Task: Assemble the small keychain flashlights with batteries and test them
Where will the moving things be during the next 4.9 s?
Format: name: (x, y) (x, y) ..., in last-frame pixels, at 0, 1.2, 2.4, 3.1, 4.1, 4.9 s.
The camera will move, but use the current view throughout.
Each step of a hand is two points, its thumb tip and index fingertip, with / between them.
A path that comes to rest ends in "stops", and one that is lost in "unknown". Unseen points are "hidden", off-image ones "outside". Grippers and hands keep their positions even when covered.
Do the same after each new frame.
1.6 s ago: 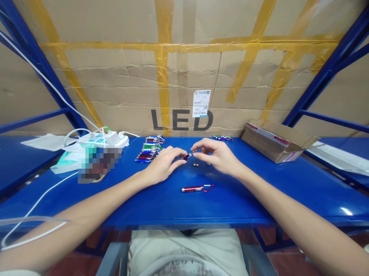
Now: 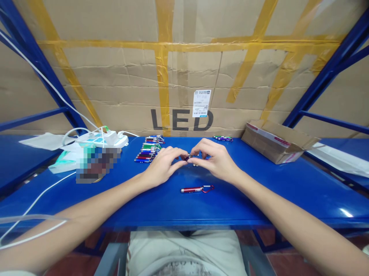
silver button battery: (194, 165) (194, 165) (194, 165) (195, 159) (191, 155) (190, 158)
right hand: (189, 159)/(192, 158) (192, 158)/(188, 159) (195, 165)/(195, 166) (195, 160)/(197, 161) (193, 157)/(192, 155) (189, 160)/(193, 159)

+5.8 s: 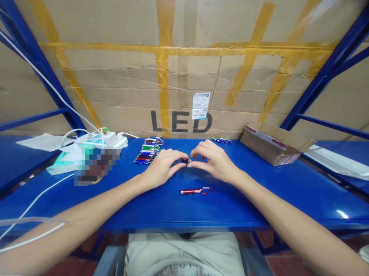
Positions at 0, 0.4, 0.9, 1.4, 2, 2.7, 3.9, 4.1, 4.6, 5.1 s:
silver button battery: (197, 167) (197, 167) (196, 166) (195, 161) (192, 155) (189, 159) (189, 160) hidden hidden hidden
left hand: (185, 163)/(188, 161) (185, 162)/(186, 158) (186, 163)/(188, 160) (185, 163)/(186, 159) (186, 164)/(186, 161) (186, 165)/(188, 162) (187, 165)/(187, 163) (187, 164)/(187, 162) (185, 162)/(188, 150) (185, 162)/(186, 156)
right hand: (189, 163)/(192, 160) (197, 165)/(196, 164) (198, 167)/(198, 168) (196, 161)/(199, 163) (194, 156)/(191, 156) (190, 161)/(190, 159) (188, 166)/(191, 163) (189, 164)/(193, 159) (208, 157)/(207, 161) (210, 166)/(207, 167)

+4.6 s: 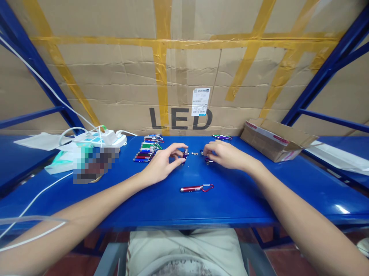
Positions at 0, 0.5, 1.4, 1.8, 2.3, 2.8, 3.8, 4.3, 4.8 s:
small flashlight end cap: hidden (206, 161) (192, 154) stops
left hand: (185, 159)/(188, 147) (185, 160)/(186, 154) (185, 161)/(188, 157) (185, 160)/(188, 157) (185, 160)/(187, 158) (183, 159)/(188, 156) (182, 157)/(185, 154) stops
right hand: (208, 155)/(207, 158) (210, 163)/(208, 164) (195, 153)/(195, 154) (194, 154)/(195, 155) (192, 155)/(194, 157) (193, 155)/(193, 157) (189, 153)/(193, 155) (187, 156)/(193, 160) (187, 156)/(194, 160)

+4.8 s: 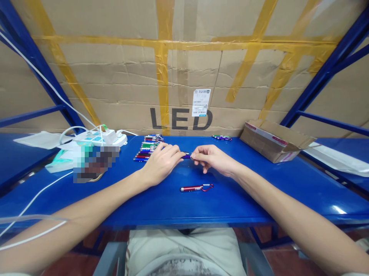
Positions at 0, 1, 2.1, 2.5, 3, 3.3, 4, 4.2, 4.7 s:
blue carabiner clip: hidden (206, 163) (191, 154) (191, 150) (194, 149) (193, 150) (191, 149) (191, 147) (196, 160)
left hand: (184, 159)/(185, 155) (184, 158)/(186, 155) (188, 156)/(189, 154) (188, 155)/(189, 152) (185, 156)/(188, 154) (185, 156)/(188, 154) (181, 152)/(185, 150) (180, 152)/(184, 149) (185, 163)/(188, 160)
right hand: (187, 156)/(194, 160) (208, 165)/(210, 163) (190, 158)/(192, 161) (192, 157)/(191, 160) (194, 151)/(190, 153) (193, 152)/(188, 152) (196, 152)/(190, 149) (196, 152)/(189, 148) (200, 162)/(196, 160)

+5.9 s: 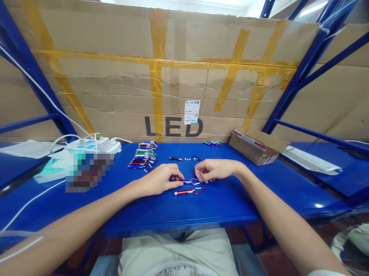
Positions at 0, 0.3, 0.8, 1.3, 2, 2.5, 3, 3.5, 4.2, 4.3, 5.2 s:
left hand: (184, 183)/(185, 181) (185, 182)/(185, 181) (174, 163)/(178, 161) (175, 164)/(177, 162) (176, 163)/(176, 162) (175, 162)/(176, 161) (176, 162)/(175, 160) (175, 160)/(178, 158) stops
right hand: (204, 182)/(202, 182) (194, 164)/(198, 166) (188, 161)/(183, 160) (189, 163)/(188, 163) (190, 157)/(191, 158) (191, 158)/(190, 158) (189, 157)/(187, 158) (189, 156)/(189, 156) (187, 158)/(188, 157) (188, 158)/(185, 157) (184, 158)/(185, 158)

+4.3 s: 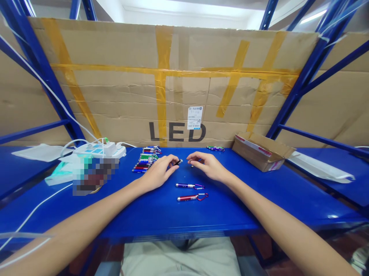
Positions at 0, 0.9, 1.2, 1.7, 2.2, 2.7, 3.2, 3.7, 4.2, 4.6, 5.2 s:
left hand: (178, 167)/(178, 163) (179, 166)/(181, 163) (179, 166)/(181, 164) (181, 167)/(181, 164) (182, 168)/(183, 165) (182, 168)/(184, 165) (181, 167)/(184, 165) (182, 166)/(186, 161) (182, 165)/(183, 159) (179, 165)/(181, 162) (182, 166)/(183, 163)
right hand: (191, 163)/(188, 162) (187, 163)/(188, 163) (186, 164)/(186, 163) (185, 165)/(185, 164) (185, 166)/(187, 166) (185, 167)/(184, 165) (184, 169)/(182, 164) (194, 165)/(190, 166) (194, 167)/(194, 168) (191, 162)/(192, 163) (185, 162)/(184, 163)

